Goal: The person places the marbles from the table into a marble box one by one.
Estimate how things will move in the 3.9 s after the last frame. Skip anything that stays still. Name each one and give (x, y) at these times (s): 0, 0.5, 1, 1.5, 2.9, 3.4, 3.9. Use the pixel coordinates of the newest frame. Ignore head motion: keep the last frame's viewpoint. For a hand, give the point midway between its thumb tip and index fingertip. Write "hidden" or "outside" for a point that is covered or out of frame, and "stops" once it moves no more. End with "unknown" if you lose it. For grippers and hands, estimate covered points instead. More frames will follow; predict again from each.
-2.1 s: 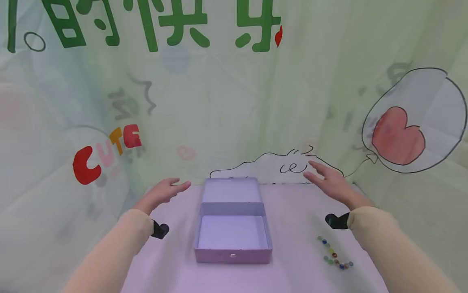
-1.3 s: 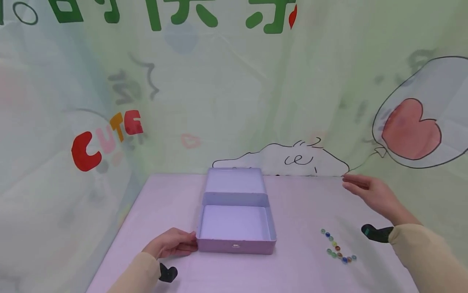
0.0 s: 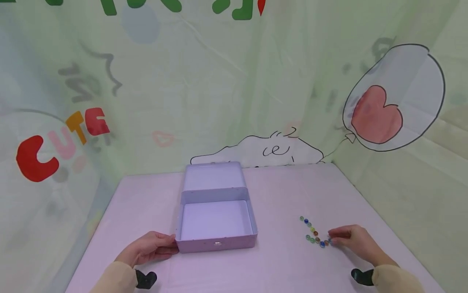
blue-gray marble: (330, 240) (335, 230) (340, 219) (294, 203) hidden hidden (213, 224)
right hand: (339, 238) (338, 240) (350, 217) (304, 200) (224, 208) (221, 213) (228, 200)

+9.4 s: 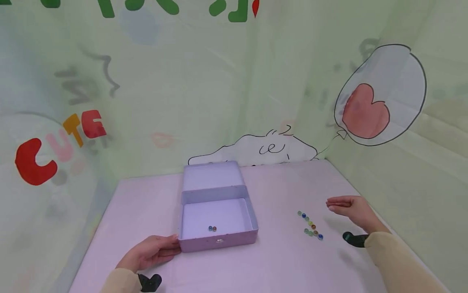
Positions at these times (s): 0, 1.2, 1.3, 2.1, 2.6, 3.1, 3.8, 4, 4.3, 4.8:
deep blue marble: (320, 237) (321, 235) (321, 234) (318, 202) (264, 196) (232, 202) (215, 219) (217, 233) stops
right hand: (338, 204) (330, 232) (331, 231) (330, 200) (276, 191) (244, 198) (228, 217) (228, 216) (229, 214) (289, 189)

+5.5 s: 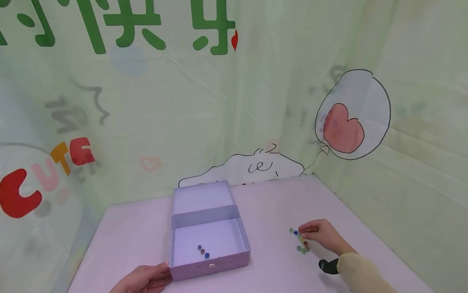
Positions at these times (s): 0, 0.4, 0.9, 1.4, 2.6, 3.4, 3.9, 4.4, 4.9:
green marble: (299, 248) (299, 248) (298, 246) (298, 232) (226, 223) (213, 244) (203, 248) stops
right hand: (310, 232) (306, 242) (307, 247) (308, 229) (233, 220) (220, 238) (226, 224) (303, 225) (324, 242)

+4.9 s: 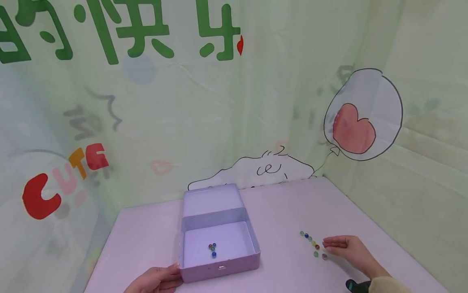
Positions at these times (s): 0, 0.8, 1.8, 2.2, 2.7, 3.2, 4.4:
brown marble: (325, 256) (324, 258) (283, 226) (236, 225) (215, 240) (216, 253) (216, 253)
right hand: (335, 245) (332, 254) (295, 221) (248, 221) (230, 238) (228, 239) (331, 223)

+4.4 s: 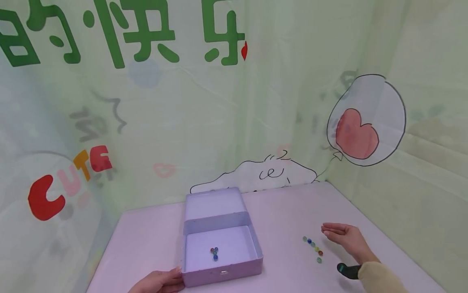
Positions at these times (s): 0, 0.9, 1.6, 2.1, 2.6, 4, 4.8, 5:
red marble: (320, 253) (320, 252) (322, 230) (276, 219) (226, 224) (221, 263) hidden hidden
right hand: (333, 228) (328, 248) (332, 226) (286, 215) (238, 224) (246, 231) (326, 237) (329, 248)

